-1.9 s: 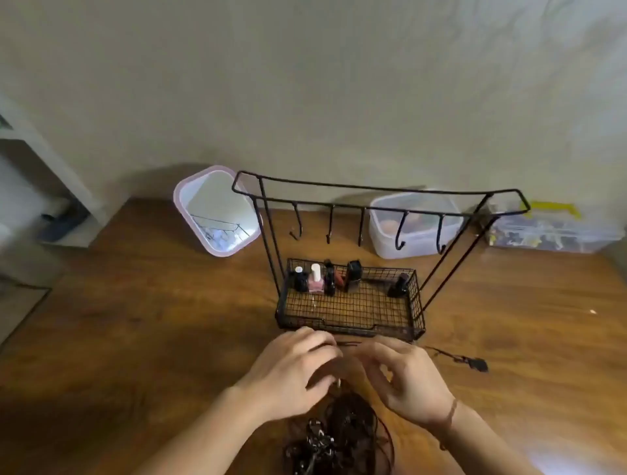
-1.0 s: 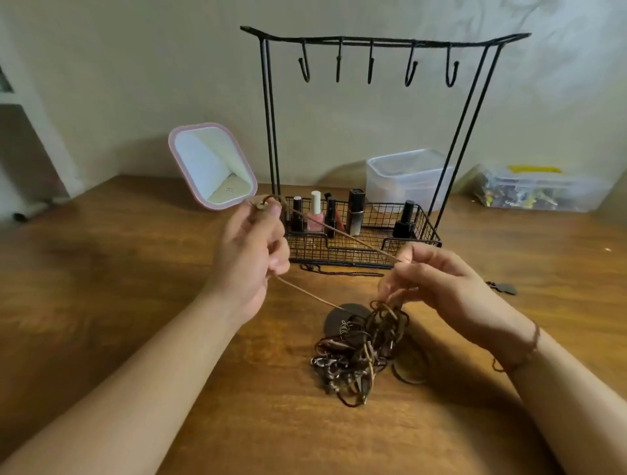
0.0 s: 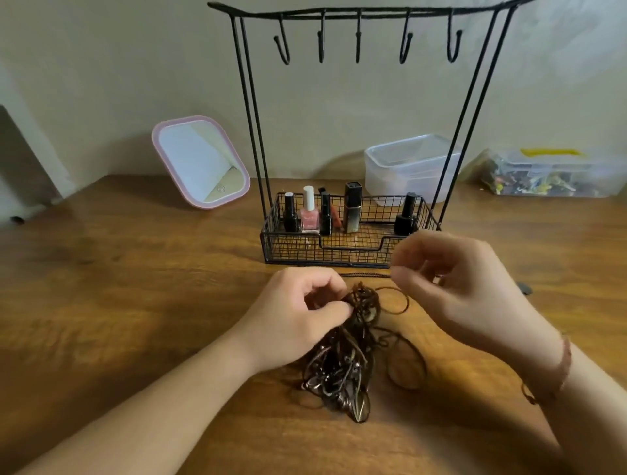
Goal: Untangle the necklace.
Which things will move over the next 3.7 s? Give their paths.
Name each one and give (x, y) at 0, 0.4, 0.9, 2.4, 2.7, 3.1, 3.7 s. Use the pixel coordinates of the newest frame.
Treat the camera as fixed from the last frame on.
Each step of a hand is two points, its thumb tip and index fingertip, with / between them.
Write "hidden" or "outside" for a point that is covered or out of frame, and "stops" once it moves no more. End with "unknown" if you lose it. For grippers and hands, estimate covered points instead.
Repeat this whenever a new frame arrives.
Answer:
tangled bunch of cord necklaces with pendants: (348, 348) (335, 322) (344, 329) (255, 299) (251, 302) (268, 297) (285, 315)
left hand: (352, 303)/(355, 314) (323, 277)/(320, 285) (354, 284)/(348, 285) (202, 202)/(205, 212) (221, 194)/(222, 200) (233, 198)/(232, 211) (282, 257)/(283, 244)
right hand: (387, 269)/(389, 270) (367, 283)/(357, 292) (378, 277)/(367, 268) (341, 347)/(341, 338) (330, 327)/(319, 322) (499, 189)/(493, 177) (376, 316)/(383, 307)

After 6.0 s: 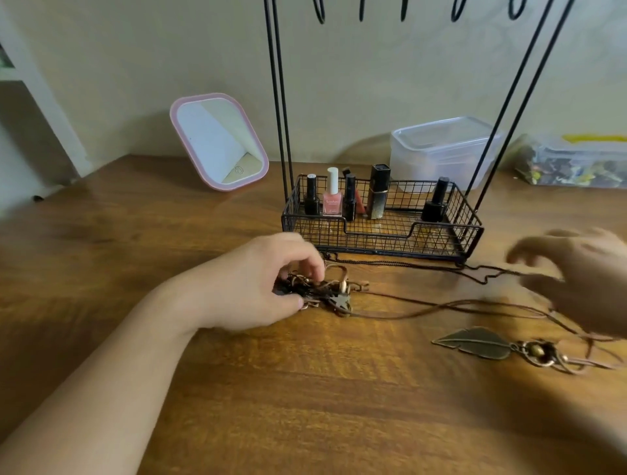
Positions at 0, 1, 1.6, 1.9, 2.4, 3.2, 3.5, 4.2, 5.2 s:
tangled bunch of cord necklaces with pendants: (328, 294) (310, 270) (304, 269) (313, 270) (325, 281) (314, 275) (332, 285) (333, 295) (336, 286)
left hand: (311, 296)/(328, 283) (316, 224)/(327, 233) (289, 203)/(309, 218) (309, 211)/(327, 221) (342, 255)/(347, 240) (310, 215)/(317, 221) (337, 236)/(349, 234) (329, 233)/(351, 244) (327, 230)/(332, 240)
right hand: (509, 287)/(491, 273) (377, 282)/(363, 298) (373, 310)/(368, 299) (367, 306)/(374, 200) (372, 314)/(403, 179) (359, 395)/(378, 207) (371, 304)/(365, 277) (359, 308)/(358, 303) (385, 256)/(378, 288)

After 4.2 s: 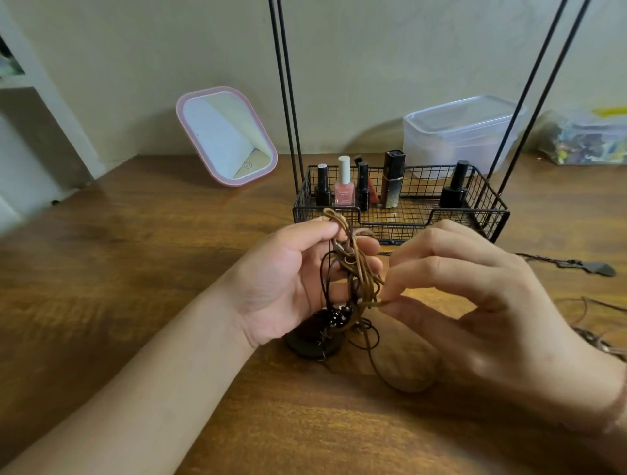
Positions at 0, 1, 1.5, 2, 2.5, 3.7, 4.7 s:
tangled bunch of cord necklaces with pendants: (351, 289) (353, 279) (355, 273) (366, 283) (400, 303) (386, 299) (368, 294)
left hand: (344, 223)/(368, 234) (342, 220)/(347, 230) (334, 217)/(341, 226) (354, 239)/(358, 217) (420, 279)/(408, 274) (388, 258)/(409, 232) (309, 179)/(315, 150)
right hand: (379, 301)/(378, 296) (406, 245)/(398, 280) (454, 206)/(419, 211) (450, 285)/(446, 190) (452, 258)/(449, 175) (409, 266)/(407, 263) (365, 332)/(339, 241)

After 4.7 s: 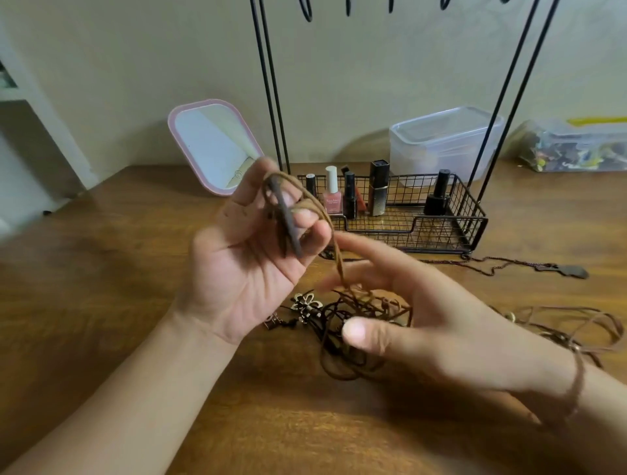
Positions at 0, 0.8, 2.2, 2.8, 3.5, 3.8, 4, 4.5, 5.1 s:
tangled bunch of cord necklaces with pendants: (348, 299) (389, 304) (366, 303) (355, 305) (343, 313) (341, 312) (361, 297) (381, 300) (376, 299)
left hand: (291, 192)/(296, 165) (240, 224)/(232, 236) (322, 206)/(342, 207) (263, 186)/(274, 190) (277, 176)/(293, 178) (276, 185)/(289, 185) (312, 227)/(315, 221) (396, 273)/(391, 272) (374, 279)/(374, 282)
right hand: (345, 335)/(322, 249) (432, 214)/(422, 240) (377, 269)/(372, 244) (375, 301)/(368, 298) (357, 317)/(351, 310) (353, 315)/(349, 314) (378, 266)/(377, 273) (407, 255)/(391, 256) (415, 236)/(402, 255)

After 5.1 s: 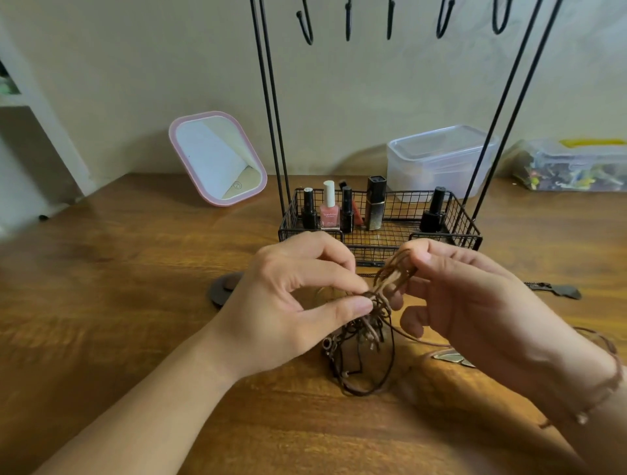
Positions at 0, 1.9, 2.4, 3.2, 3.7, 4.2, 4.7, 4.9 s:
tangled bunch of cord necklaces with pendants: (370, 318) (331, 309) (345, 311) (348, 326) (354, 336) (361, 336) (359, 331) (354, 335)
right hand: (409, 257)/(396, 274) (398, 265)/(391, 280) (423, 240)/(413, 248) (369, 293)/(363, 299) (380, 306)/(382, 298) (385, 300)/(373, 301) (402, 279)/(404, 291) (363, 293)/(377, 318)

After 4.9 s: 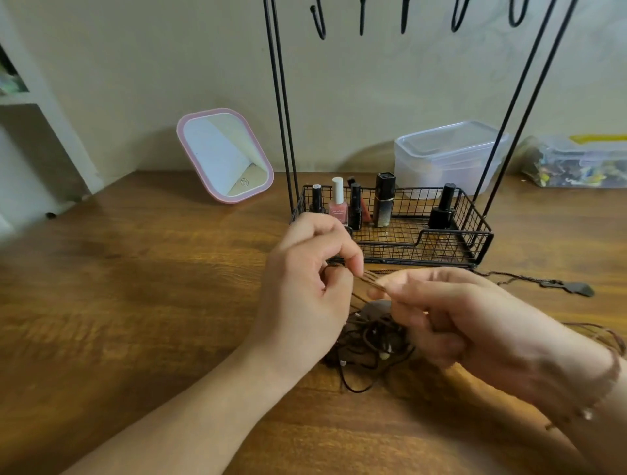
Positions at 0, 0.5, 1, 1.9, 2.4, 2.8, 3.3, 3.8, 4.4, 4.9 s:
tangled bunch of cord necklaces with pendants: (367, 331) (376, 334) (381, 337) (374, 310) (376, 304) (374, 301) (386, 296) (382, 304) (386, 308) (363, 287)
left hand: (336, 265)/(357, 275) (377, 283)/(373, 267) (364, 288)/(360, 290) (372, 234)/(385, 239) (361, 205)/(380, 206) (297, 175)/(312, 174) (234, 190)/(234, 184) (256, 252)/(251, 261) (367, 297)/(368, 292) (329, 252)/(340, 262)
right hand: (376, 289)/(391, 314) (387, 270)/(381, 289) (380, 277)/(370, 296) (402, 261)/(394, 272) (402, 264)/(379, 282) (401, 259)/(391, 267) (437, 233)/(428, 245) (512, 202)/(515, 196) (492, 236)/(500, 222) (464, 246)/(464, 243)

